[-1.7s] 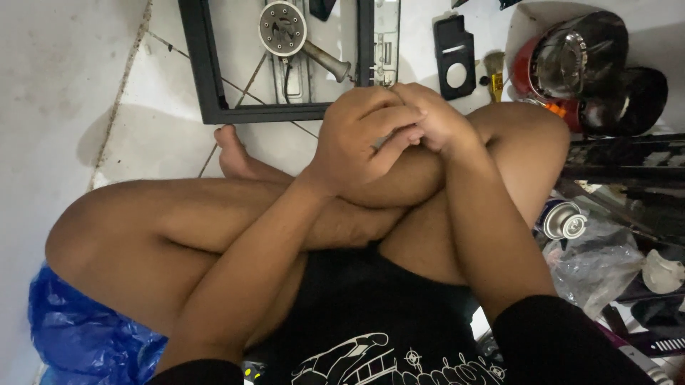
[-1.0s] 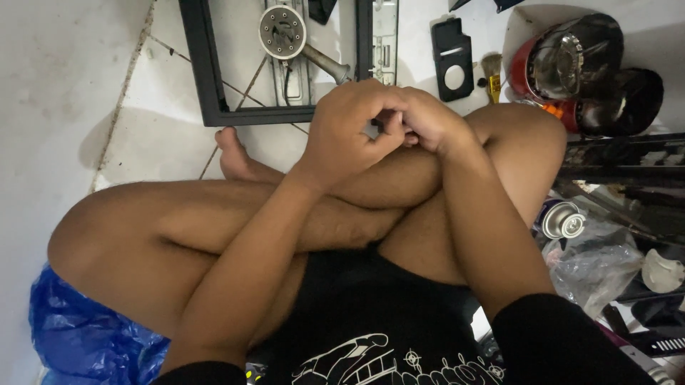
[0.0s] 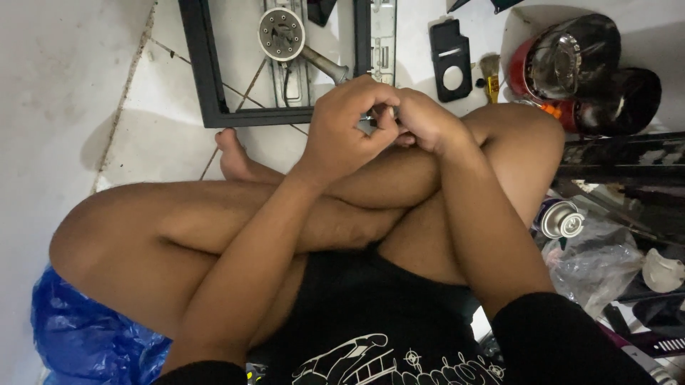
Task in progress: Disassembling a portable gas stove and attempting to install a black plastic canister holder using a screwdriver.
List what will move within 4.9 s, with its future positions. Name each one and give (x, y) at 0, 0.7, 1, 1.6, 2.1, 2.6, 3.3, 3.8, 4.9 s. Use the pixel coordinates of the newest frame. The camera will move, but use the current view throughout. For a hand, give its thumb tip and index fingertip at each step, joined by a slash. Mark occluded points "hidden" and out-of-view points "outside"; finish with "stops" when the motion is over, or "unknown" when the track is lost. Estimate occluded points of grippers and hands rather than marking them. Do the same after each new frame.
left hand: (389, 107)/(398, 101) (391, 114)/(401, 118) (408, 125)/(411, 125) (410, 116)/(404, 128) (409, 111)/(411, 121) (407, 118)/(416, 106) (399, 112)/(417, 107) (399, 114)/(418, 111) (365, 131)/(372, 80)
right hand: (376, 92)/(383, 115) (372, 85)/(384, 109) (379, 85)/(388, 106) (374, 85)/(386, 116) (377, 80)/(378, 104) (404, 65)/(390, 77) (386, 73)/(380, 91) (382, 72)/(376, 89) (424, 62)/(423, 35)

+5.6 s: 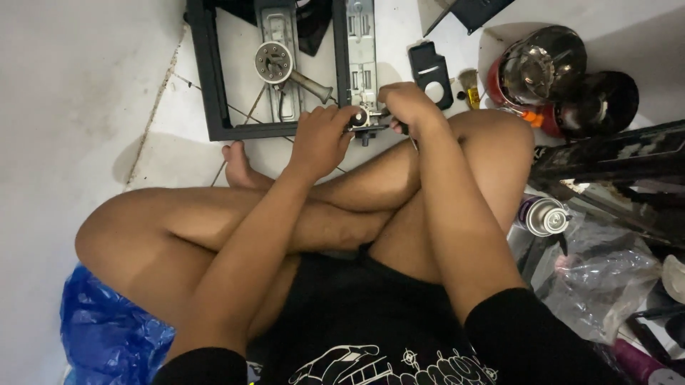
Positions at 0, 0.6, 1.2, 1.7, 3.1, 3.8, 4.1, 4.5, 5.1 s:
portable gas stove body: (287, 64) (287, 64) (287, 64) (289, 61) (304, 58) (330, 70) (306, 75) (286, 81) (263, 88)
black-handled screwdriver: (405, 126) (405, 124) hidden hidden (424, 138) (428, 120) (382, 95) (359, 97) (339, 124)
left hand: (352, 133)/(356, 110) (354, 137)/(357, 108) (353, 123)/(342, 90) (217, 79)/(186, 73) (223, 78)/(213, 86) (271, 100)/(278, 112) (260, 106)/(277, 109) (261, 97)/(290, 98) (232, 101)/(253, 95)
right hand: (379, 98)/(380, 95) (377, 89)/(382, 96) (378, 96)/(387, 94) (377, 101)/(386, 96) (398, 87)/(395, 94) (396, 103)/(389, 88) (356, 94)/(357, 85) (329, 103)/(325, 92) (285, 120)/(306, 99)

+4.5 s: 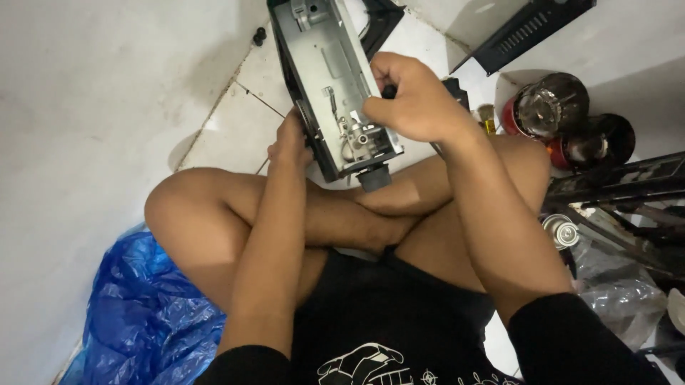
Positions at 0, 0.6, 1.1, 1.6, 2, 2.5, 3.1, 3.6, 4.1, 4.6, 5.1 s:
portable gas stove body: (334, 86) (312, 90) (311, 88) (309, 90) (297, 100) (294, 111) (306, 118) (312, 126) (316, 125) (312, 126) (294, 109)
black-handled screwdriver: (400, 105) (383, 125) (386, 124) (419, 157) (436, 137) (430, 144) (420, 141) (415, 137) (414, 135) (416, 138) (422, 158)
left hand: (301, 100)/(323, 106) (272, 101)/(289, 99) (268, 93)/(287, 90) (237, 102)/(234, 85) (356, 222)/(314, 169) (349, 221)/(323, 184) (359, 231)/(339, 198) (354, 236)/(333, 209) (339, 232)/(337, 224) (335, 232)/(330, 225) (336, 226)/(328, 213)
right hand: (373, 107)/(371, 97) (336, 116)/(357, 101) (345, 111)/(353, 90) (409, 104)/(399, 94) (435, 89)/(433, 80) (429, 100)/(429, 91) (412, 100)/(411, 91) (408, 99)/(406, 91) (405, 106)/(402, 96) (407, 102)/(404, 93) (412, 116)/(422, 99)

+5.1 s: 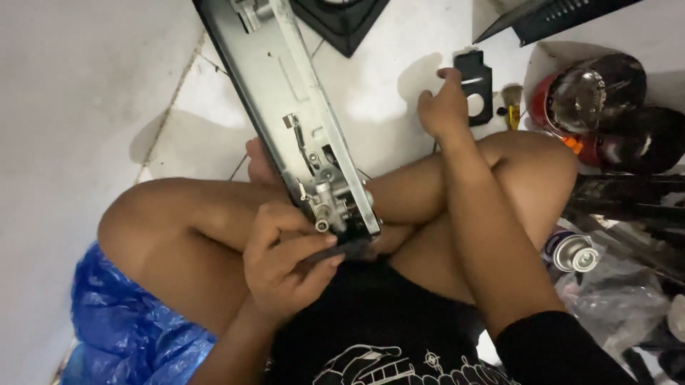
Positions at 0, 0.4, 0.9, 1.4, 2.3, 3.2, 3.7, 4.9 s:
portable gas stove body: (291, 120) (292, 132) (300, 132) stops
black-handled screwdriver: (438, 143) (438, 126) (437, 101) (447, 212) (441, 230) (405, 192) (410, 211) (397, 216)
black plastic canister holder with round hole: (475, 88) (472, 88) (449, 68) (452, 198) (434, 282) (344, 246) (337, 273) (326, 279)
left hand: (342, 254)/(332, 240) (348, 260)/(326, 213) (335, 253)/(301, 204) (343, 239)/(318, 194) (323, 269)/(324, 252) (334, 222)/(324, 211) (326, 216)/(325, 210) (329, 219)/(320, 212)
right hand: (430, 95)/(442, 74) (448, 83)/(472, 65) (451, 60)/(455, 50) (503, 154)/(489, 111) (474, 256)/(473, 250) (386, 192)/(384, 184) (385, 204)/(384, 194) (372, 212)/(371, 193)

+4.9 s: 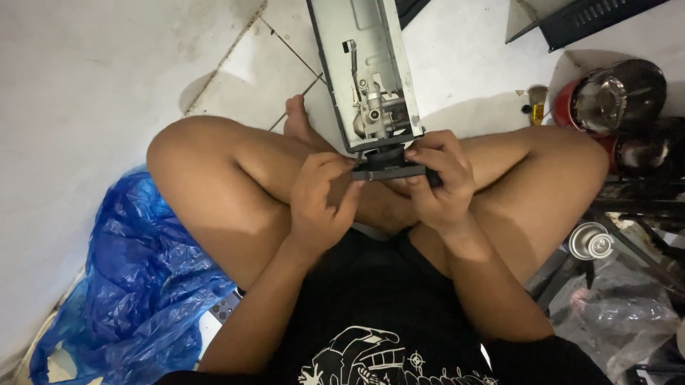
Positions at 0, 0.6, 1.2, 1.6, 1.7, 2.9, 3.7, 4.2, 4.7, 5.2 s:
portable gas stove body: (362, 62) (362, 62) (362, 62) (362, 62) (362, 62) (374, 79) (402, 70) (394, 59) (403, 63) (397, 73)
black-handled screwdriver: (431, 178) (441, 181) (461, 197) (429, 197) (427, 200) hidden hidden hidden hidden hidden
black plastic canister holder with round hole: (390, 172) (404, 171) (400, 205) (399, 191) (390, 187) (408, 193) (442, 166) (460, 162) (452, 163) (441, 167)
left hand: (362, 175)/(355, 164) (370, 182)/(365, 167) (400, 224)/(397, 204) (416, 227)/(414, 197) (423, 236)/(422, 204) (360, 161)/(349, 128) (384, 130)/(384, 100) (391, 97)/(385, 65) (395, 125)/(388, 97) (394, 146)/(386, 127)
right hand: (408, 169)/(408, 153) (419, 166)/(418, 152) (456, 172)/(453, 169) (399, 189)/(405, 168) (398, 193)/(400, 177) (415, 206)/(426, 181) (453, 170)/(463, 162) (470, 165)/(484, 162) (464, 161)/(475, 152) (452, 159)/(459, 154)

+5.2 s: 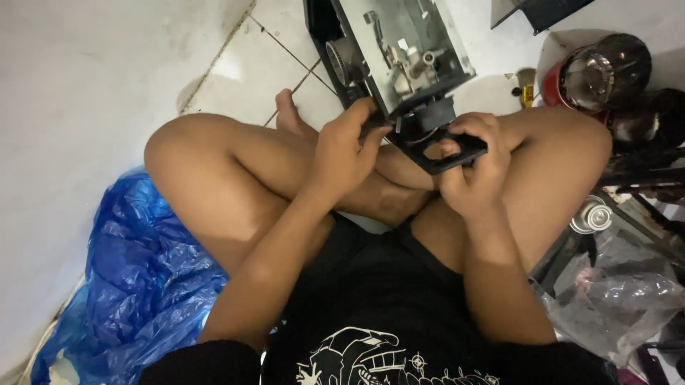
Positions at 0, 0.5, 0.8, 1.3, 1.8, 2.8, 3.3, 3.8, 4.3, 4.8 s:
portable gas stove body: (387, 51) (382, 52) (381, 54) (381, 57) (382, 54) (386, 57) (388, 56) (390, 53) (402, 49) (380, 39)
black plastic canister holder with round hole: (436, 145) (429, 150) (424, 151) (416, 158) (408, 163) (417, 158) (420, 156) (420, 156) (412, 158) (405, 156)
left hand: (388, 128)/(379, 109) (381, 135)/(372, 118) (383, 152)/(373, 118) (387, 158)/(365, 114) (374, 158)/(361, 108) (384, 155)/(368, 112) (388, 156)/(368, 110) (388, 149)/(391, 134) (379, 144)/(399, 133) (371, 138)/(382, 141)
right hand: (447, 136)/(454, 130) (438, 135)/(446, 128) (439, 135)/(443, 125) (430, 139)/(440, 129) (412, 144)/(435, 136) (430, 142)/(441, 131) (433, 140)/(442, 130) (428, 144)/(439, 136) (422, 142)/(438, 142) (399, 155)/(411, 151)

